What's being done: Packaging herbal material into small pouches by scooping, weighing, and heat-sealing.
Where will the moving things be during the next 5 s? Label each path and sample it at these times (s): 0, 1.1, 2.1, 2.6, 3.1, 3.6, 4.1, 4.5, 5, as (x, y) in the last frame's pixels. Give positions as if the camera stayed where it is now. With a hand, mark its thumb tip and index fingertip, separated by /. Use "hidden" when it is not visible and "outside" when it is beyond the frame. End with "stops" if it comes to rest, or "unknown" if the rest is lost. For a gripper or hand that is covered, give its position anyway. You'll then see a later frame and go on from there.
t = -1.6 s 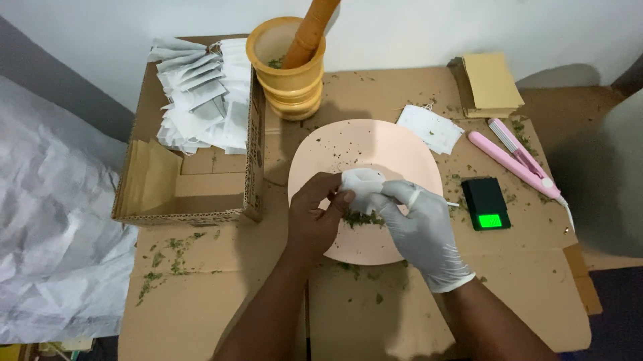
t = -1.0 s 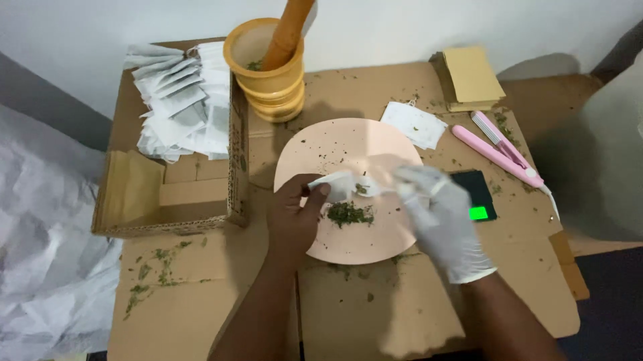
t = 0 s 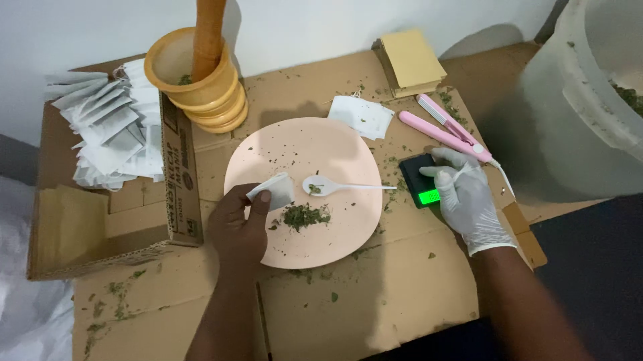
white filter pouch: (274, 191) (273, 190) (274, 191) (274, 192) (285, 197) (294, 195) (428, 159) (423, 165) (425, 166)
left hand: (267, 191)/(264, 188) (263, 191)/(263, 188) (269, 191)/(263, 184) (266, 191)/(264, 187) (275, 198)/(278, 197) (279, 199)/(283, 197) (275, 197)/(285, 199) (271, 197)/(279, 195) (266, 196)/(276, 195)
right hand: (445, 173)/(422, 169) (448, 176)/(451, 156) (445, 190)/(441, 160) (442, 190)/(436, 156) (364, 201)/(363, 182) (306, 190)/(306, 170) (436, 156)/(436, 127) (432, 161)/(431, 128) (456, 154)/(458, 130)

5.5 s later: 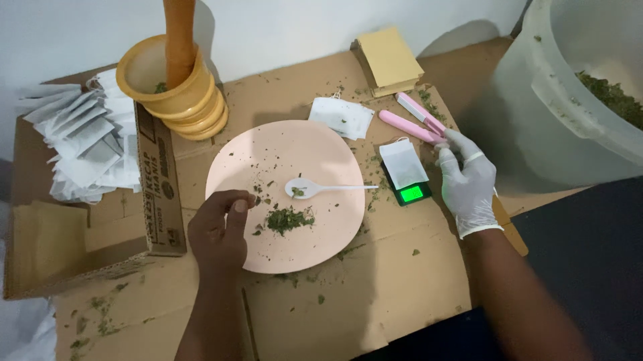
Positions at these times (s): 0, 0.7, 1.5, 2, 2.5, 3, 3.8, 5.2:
white filter pouch: (404, 163) (404, 163) (404, 163) (404, 163) (404, 163) (404, 167) (297, 174) (233, 191)
white plastic spoon: (325, 188) (325, 188) (325, 188) (325, 188) (325, 188) (325, 188) (325, 188) (308, 176)
left hand: (239, 199)/(251, 196) (240, 199)/(251, 198) (241, 201)/(251, 198) (242, 201)/(252, 198) (242, 201)/(251, 200) (241, 201)/(250, 200) (252, 204)/(245, 185) (231, 193)/(221, 185)
right hand: (444, 150)/(444, 132) (445, 151)/(444, 131) (446, 151)/(445, 132) (444, 153)/(444, 132) (404, 143)/(398, 116) (396, 148)/(382, 135) (273, 190)/(281, 139) (323, 184)/(320, 176)

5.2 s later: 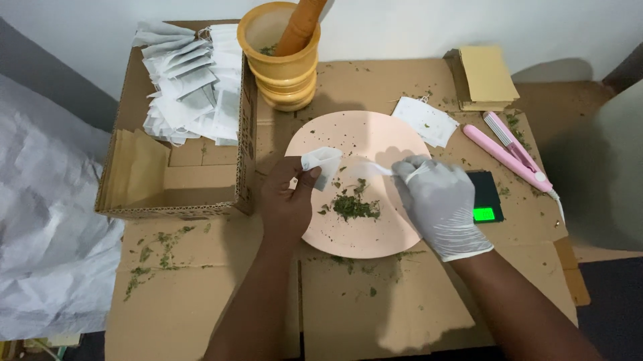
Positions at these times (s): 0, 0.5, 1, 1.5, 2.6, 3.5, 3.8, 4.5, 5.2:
white filter pouch: (323, 166) (323, 165) (324, 167) (323, 166) (346, 187) (336, 170) (331, 168) (356, 182) (327, 164)
white plastic spoon: (387, 170) (384, 234) (378, 209) (380, 196) (398, 176) (410, 181) (376, 209) stops
left hand: (319, 168)/(308, 157) (321, 169)/(305, 151) (323, 172)/(309, 153) (311, 160)/(316, 159) (340, 187)/(341, 185) (325, 171)/(333, 167) (323, 169)/(328, 163) (349, 190)/(349, 175) (320, 176)/(316, 171)
right hand: (398, 181)/(398, 173) (396, 239)/(401, 239) (385, 217)/(394, 214) (382, 206)/(389, 196) (422, 164)/(431, 184) (424, 196)/(425, 188) (383, 217)/(385, 203) (370, 184)/(369, 181) (533, 192)/(502, 166)

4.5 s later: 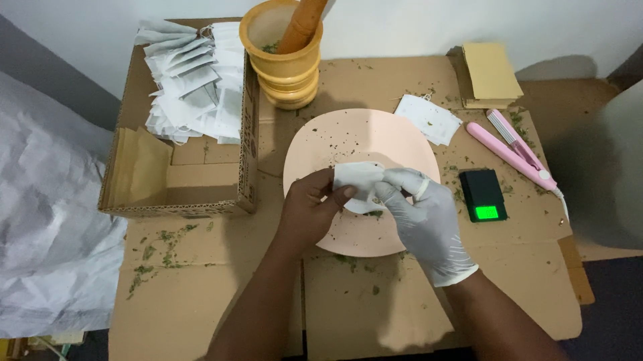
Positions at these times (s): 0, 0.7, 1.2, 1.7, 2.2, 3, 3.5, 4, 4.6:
white filter pouch: (358, 179) (328, 162) stops
left hand: (351, 188)/(351, 173) (322, 175)/(318, 169) (325, 174)/(315, 169) (330, 174)/(318, 169) (324, 176)/(312, 170) (329, 172)/(322, 165) (329, 175)/(320, 168) (324, 177)/(314, 171) (331, 176)/(321, 171)
right hand: (372, 182)/(371, 179) (537, 190)/(506, 164) (527, 194)/(498, 172) (520, 193)/(498, 167) (520, 193)/(496, 170) (502, 205)/(526, 157) (498, 200)/(529, 156) (498, 199)/(527, 161) (503, 210)/(513, 162)

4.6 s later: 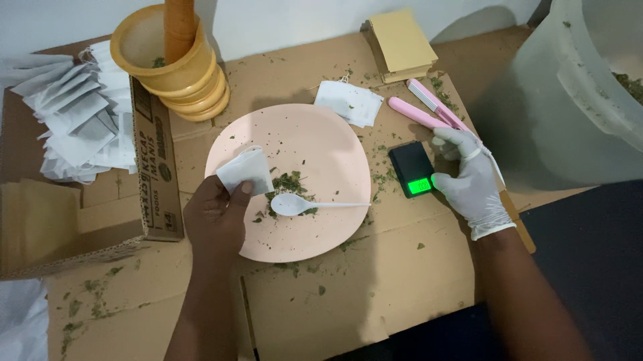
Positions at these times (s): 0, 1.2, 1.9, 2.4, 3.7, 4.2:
white filter pouch: (246, 171) (354, 178) (420, 148) (413, 153) stops
left hand: (251, 183)/(240, 180) (346, 190)/(342, 180) (270, 166)/(268, 157) (203, 176)/(190, 168) stops
right hand: (435, 179)/(434, 130) (387, 195)/(398, 145) (433, 153)/(447, 113) (424, 155)/(435, 122) (459, 140)/(456, 121) (461, 139)/(457, 122)

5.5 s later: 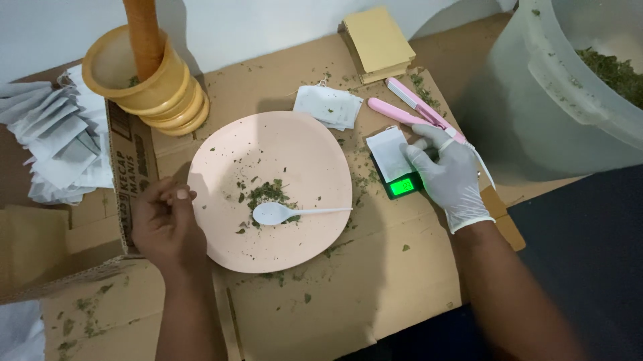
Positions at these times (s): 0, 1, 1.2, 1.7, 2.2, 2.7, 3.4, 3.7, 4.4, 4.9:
white filter pouch: (391, 154) (393, 146) (344, 154) (219, 189) (204, 179) (207, 179) stops
left hand: (179, 191)/(170, 183) (188, 195)/(185, 184) (209, 191)/(198, 177) (222, 194)/(218, 180) (199, 186)/(198, 186) (199, 189)/(195, 187) (203, 187)/(197, 184) (205, 191)/(197, 187) (208, 190)/(200, 187) (202, 189)/(196, 185)
right hand: (408, 149)/(412, 128) (416, 148)/(427, 122) (370, 158)/(383, 130) (245, 190)/(249, 163) (327, 186)/(325, 162) (412, 178)/(392, 160) (408, 173)/(388, 161) (407, 172)/(390, 159) (447, 166)/(423, 143) (440, 161)/(420, 149)

